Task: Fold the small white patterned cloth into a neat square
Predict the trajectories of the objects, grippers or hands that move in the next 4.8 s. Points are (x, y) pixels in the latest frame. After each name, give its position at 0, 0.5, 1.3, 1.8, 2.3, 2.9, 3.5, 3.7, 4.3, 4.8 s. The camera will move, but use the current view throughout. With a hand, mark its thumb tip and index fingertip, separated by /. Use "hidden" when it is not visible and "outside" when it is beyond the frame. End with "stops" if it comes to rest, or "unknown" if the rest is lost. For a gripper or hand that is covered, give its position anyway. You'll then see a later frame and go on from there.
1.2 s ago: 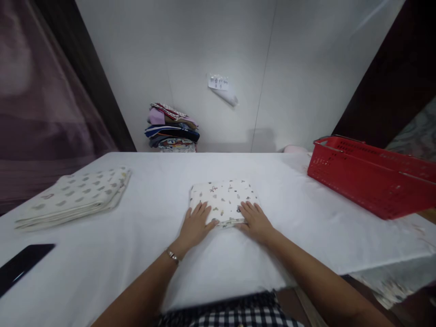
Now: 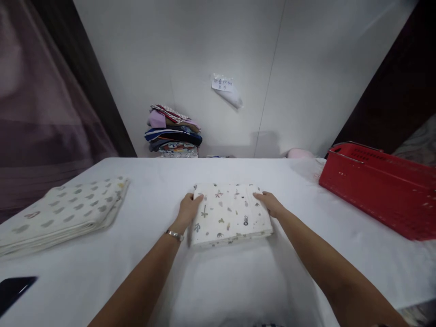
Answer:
small white patterned cloth: (229, 213) (228, 203) stops
left hand: (202, 195)/(199, 197) (199, 197)/(194, 196) (199, 225)/(195, 217) (195, 223)/(193, 217) (195, 226)/(196, 220) (193, 219)/(198, 221) (193, 219)/(197, 221) (193, 219)/(197, 221) (192, 218)/(196, 218) (193, 218)/(196, 217)
right hand: (253, 193)/(255, 194) (252, 192)/(257, 190) (228, 220)/(223, 216) (207, 223)/(203, 217) (205, 218)/(203, 220) (208, 219)/(202, 219) (201, 221)/(199, 222) (200, 220)/(198, 222) (199, 224)/(197, 227) (196, 224)/(194, 226)

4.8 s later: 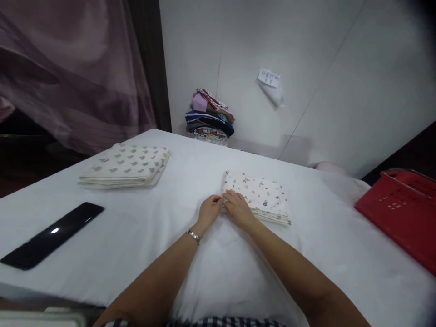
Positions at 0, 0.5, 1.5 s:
left hand: (222, 199)/(223, 200) (223, 197)/(221, 192) (225, 195)/(221, 190)
right hand: (224, 205)/(222, 206) (223, 206)/(220, 208) (296, 217)/(292, 215)

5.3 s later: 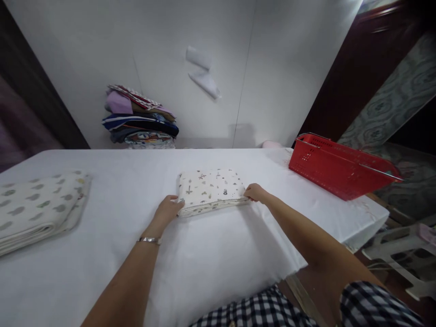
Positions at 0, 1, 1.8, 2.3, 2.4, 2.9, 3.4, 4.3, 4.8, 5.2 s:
left hand: (184, 202)/(178, 198) (202, 210)/(196, 198) (198, 192)/(188, 185) (199, 182)/(189, 176) (199, 183)/(189, 177) (199, 182)/(189, 175) (199, 182)/(189, 176) (202, 186)/(192, 179) (201, 191)/(194, 184) unknown
right hand: (247, 197)/(247, 199) (224, 210)/(222, 196) (220, 182)/(223, 175) (221, 176)/(226, 170) (223, 174)/(226, 170) (231, 167)/(233, 170) (231, 170)/(234, 171) (214, 182)/(214, 174) (217, 176)/(217, 170) (235, 175)/(237, 172)

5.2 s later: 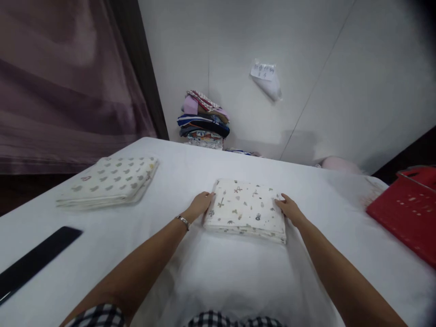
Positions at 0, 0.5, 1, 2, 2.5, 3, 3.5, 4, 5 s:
right hand: (276, 196)/(281, 191) (281, 222)/(289, 216) (280, 224)/(286, 213) (287, 233)/(279, 232) (284, 232)/(279, 234) (282, 233)/(284, 238) (292, 236)/(285, 237) (289, 236)/(288, 240) (283, 234)/(287, 236)

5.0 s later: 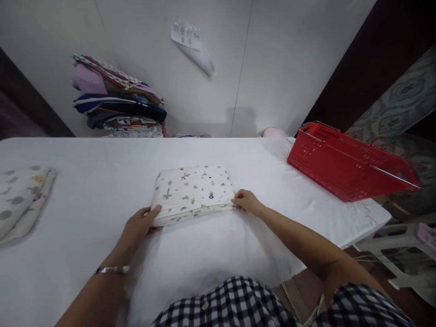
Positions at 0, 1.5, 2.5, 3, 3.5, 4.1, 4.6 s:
left hand: (163, 208)/(156, 208) (163, 207)/(158, 209) (162, 207)/(158, 209) (163, 208)/(158, 208) (163, 208)/(158, 209) (164, 209)/(160, 213) (173, 221)/(161, 212)
right hand: (232, 201)/(235, 201) (232, 204)/(236, 202) (231, 200)/(236, 198) (231, 205)/(234, 205) (232, 201)/(236, 200) (231, 203)/(237, 205) (240, 199)/(243, 196)

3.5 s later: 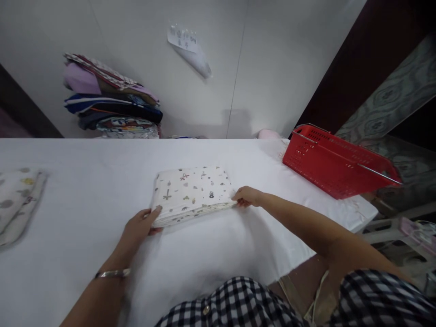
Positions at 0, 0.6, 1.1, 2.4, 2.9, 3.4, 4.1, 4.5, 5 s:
small white patterned cloth: (194, 193) (196, 193) (201, 197) (203, 209) stops
left hand: (163, 209)/(158, 210) (164, 210)/(160, 214) (174, 221)/(161, 213) (158, 198)/(161, 189) (155, 194)/(162, 190) (193, 211)/(185, 196) (177, 206)/(169, 195) (166, 199)/(158, 203) (170, 202)/(161, 198)
right hand: (232, 200)/(236, 199) (231, 203)/(237, 204) (239, 198)/(242, 195) (219, 207)/(218, 194) (218, 207)/(217, 193) (211, 196)/(212, 182) (227, 174)/(229, 170) (231, 187)/(233, 192) (230, 187)/(230, 185)

